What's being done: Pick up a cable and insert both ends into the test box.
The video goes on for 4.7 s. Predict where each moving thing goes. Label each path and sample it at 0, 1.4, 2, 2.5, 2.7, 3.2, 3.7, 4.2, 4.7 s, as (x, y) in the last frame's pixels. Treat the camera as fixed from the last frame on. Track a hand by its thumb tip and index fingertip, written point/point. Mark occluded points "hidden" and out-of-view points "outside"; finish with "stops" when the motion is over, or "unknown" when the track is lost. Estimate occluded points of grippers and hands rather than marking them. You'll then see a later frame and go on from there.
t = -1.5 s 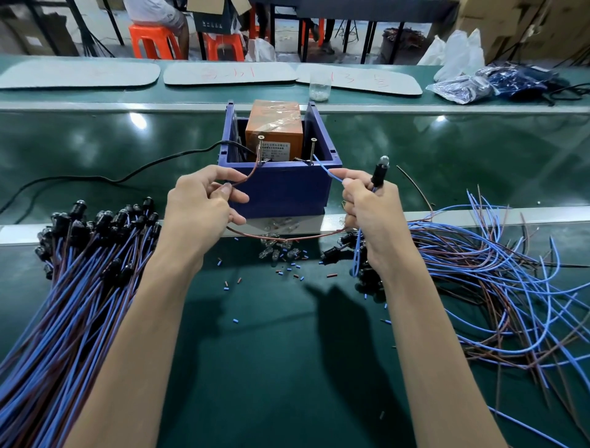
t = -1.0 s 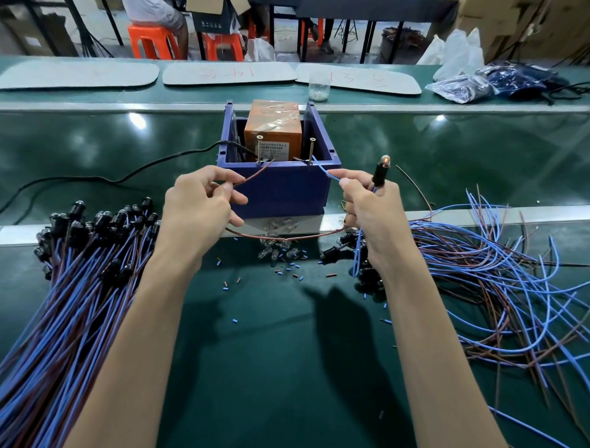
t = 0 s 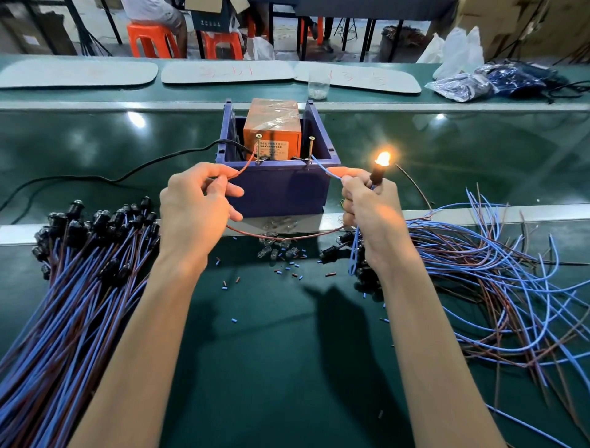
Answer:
blue and brown cable with bulb: (318, 236) (311, 237) (403, 155) (433, 218) (445, 218) (391, 223) (391, 223) hidden hidden
blue and brown cable with bulb: hidden hidden hidden hidden hidden hidden (129, 288) (140, 111) (208, 227)
left hand: (215, 177)/(238, 172) (211, 184)/(226, 170) (227, 190)/(247, 180) (218, 204)/(214, 203) (174, 245)/(151, 221) (186, 256)/(171, 244) (171, 260)/(162, 250) (159, 100)/(146, 90) (310, 163)/(315, 154)
right hand: (345, 182)/(329, 177) (383, 143)/(339, 181) (404, 165)/(406, 122) (358, 216)/(360, 213) (359, 209)/(371, 204) (432, 157)/(391, 191) (386, 153)/(364, 181) (324, 150)/(307, 167) (306, 155)/(296, 135)

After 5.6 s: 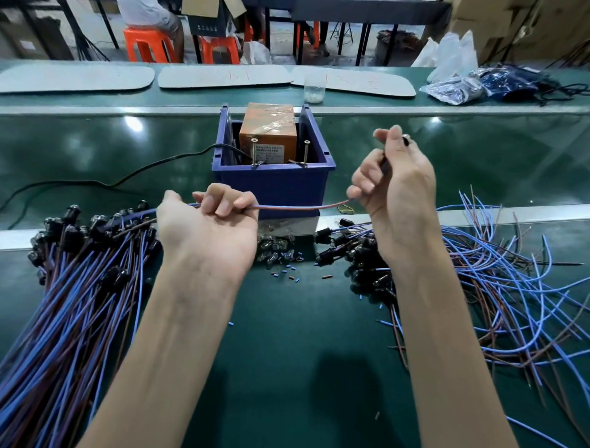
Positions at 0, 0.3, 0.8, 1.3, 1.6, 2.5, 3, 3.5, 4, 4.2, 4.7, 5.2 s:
blue and brown cable with bulb: (290, 208) (300, 223) (316, 258) (320, 261) (320, 267) (323, 264) (317, 269) (317, 268) (316, 273) (314, 266) (304, 279) (297, 259)
left hand: (177, 192)/(198, 192) (148, 189)/(185, 197) (236, 154)/(245, 170) (310, 186)/(309, 236) (303, 201)/(306, 227) (283, 180)/(295, 172) (325, 196)/(335, 216) (293, 200)/(304, 222) (308, 197)/(304, 210) (301, 197)/(298, 208) (288, 207)/(285, 220) (263, 183)/(256, 201)
right hand: (387, 128)/(373, 138) (395, 139)/(378, 149) (370, 147)/(365, 162) (370, 131)/(343, 130) (337, 169)/(331, 172) (343, 170)/(351, 179) (312, 193)/(327, 194) (325, 194)/(327, 197) (310, 201)/(315, 207) (308, 196)/(313, 208) (297, 202)/(301, 222) (325, 195)/(321, 208)

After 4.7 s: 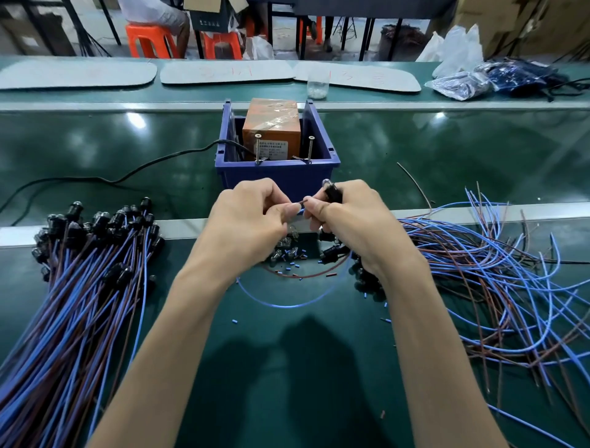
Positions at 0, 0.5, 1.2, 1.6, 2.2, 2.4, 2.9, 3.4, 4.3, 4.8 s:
blue and brown cable with bulb: (309, 276) (301, 255) (318, 264) (315, 274) (312, 264) (313, 268) (316, 259) (308, 257) (302, 256) (299, 252)
left hand: (293, 203)/(289, 216) (268, 179)/(260, 197) (307, 202)/(314, 211) (304, 205)/(322, 223) (303, 188)/(314, 209) (307, 197)/(315, 220) (298, 195)/(302, 222) (290, 171)/(305, 194) (257, 145)/(270, 157) (241, 152)/(258, 146)
right hand: (302, 198)/(305, 219) (330, 191)/(326, 204) (310, 202)/(317, 206) (301, 199)/(304, 202) (309, 185)/(316, 195) (310, 192)/(315, 204) (335, 192)/(336, 199) (332, 189)/(321, 182) (357, 127)/(289, 166) (327, 150)/(295, 160)

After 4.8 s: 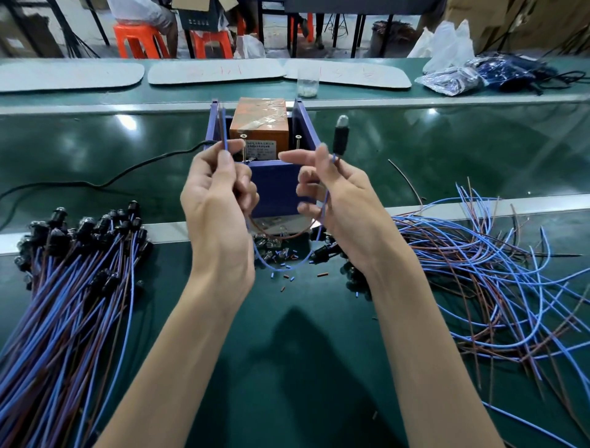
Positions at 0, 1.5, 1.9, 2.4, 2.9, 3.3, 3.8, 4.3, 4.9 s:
blue and brown cable with bulb: (288, 254) (310, 239) (305, 244) (307, 242) (310, 239) (318, 247) (314, 244) (313, 236) (311, 238)
left hand: (224, 154)/(242, 147) (301, 174)/(303, 178) (280, 167)/(289, 169) (292, 174)/(315, 186) (258, 164)/(286, 173) (241, 176)/(234, 172) (247, 191)/(248, 174) (236, 189)/(243, 175) (228, 196)/(241, 174)
right hand: (313, 150)/(281, 161) (296, 168)/(298, 172) (305, 160)/(310, 163) (301, 163)/(304, 168) (321, 160)/(328, 154) (333, 161)/(335, 158) (329, 179)/(323, 165) (319, 182)/(313, 163) (318, 183)/(306, 163)

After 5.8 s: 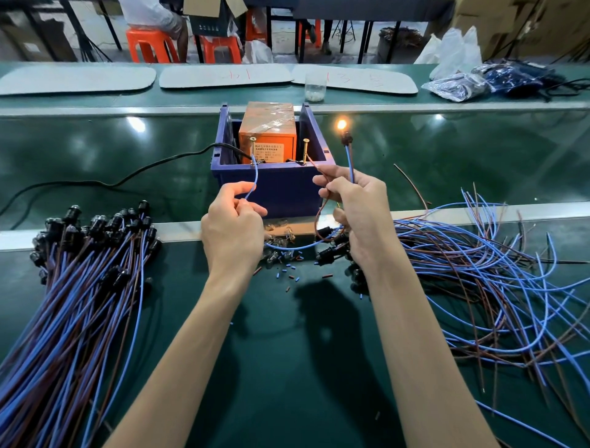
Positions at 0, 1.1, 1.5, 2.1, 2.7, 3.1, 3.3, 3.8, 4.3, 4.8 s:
blue and brown cable with bulb: (318, 240) (317, 241) (317, 243) (345, 252) (384, 177) (458, 146) (445, 225) hidden hidden hidden
left hand: (238, 206)/(256, 184) (243, 205)/(259, 183) (247, 206)/(263, 185) (292, 203)/(304, 197) (321, 210)/(330, 201) (321, 212)/(337, 215) (306, 210)/(319, 219) (167, 252)/(138, 251) (161, 254)/(143, 242) (152, 245)/(130, 240)
right hand: (329, 186)/(317, 167) (323, 184)/(306, 168) (320, 184)/(304, 175) (350, 146)/(332, 152) (430, 126)/(426, 113) (401, 167)/(396, 152) (370, 218)/(371, 215) (356, 197)/(362, 194) (340, 191)/(344, 195) (328, 193)/(330, 196)

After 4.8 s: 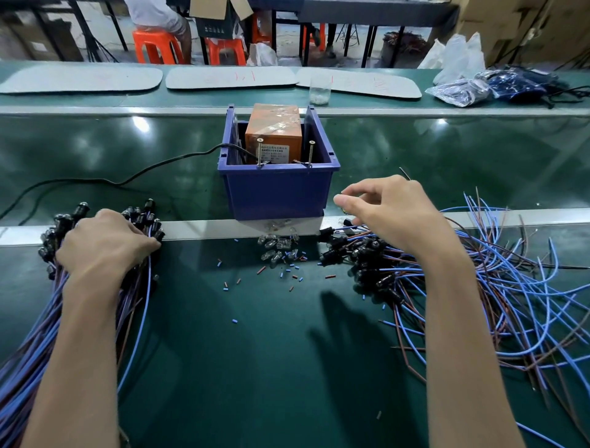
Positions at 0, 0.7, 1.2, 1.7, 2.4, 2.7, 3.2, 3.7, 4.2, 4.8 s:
blue and brown cable with bulb: (124, 309) (167, 216) (307, 180) (307, 218) (313, 247) (333, 279) (319, 282) (308, 269) (311, 274) (317, 277)
left hand: (158, 243)/(137, 238) (194, 130)/(179, 139) (358, 164)/(342, 210) (170, 183)/(211, 187) (200, 151)/(227, 172) (313, 178)/(335, 213) (312, 193)/(324, 213) (273, 171)/(278, 192) (279, 173)/(286, 194) (284, 175)/(293, 189)
right hand: (334, 195)/(335, 198) (308, 157)/(290, 176) (369, 109)/(321, 142) (401, 116)/(391, 142) (405, 123)/(397, 164) (341, 159)/(333, 155) (317, 196)/(320, 187) (324, 198)/(326, 194) (316, 207)/(322, 203) (321, 182)/(314, 190)

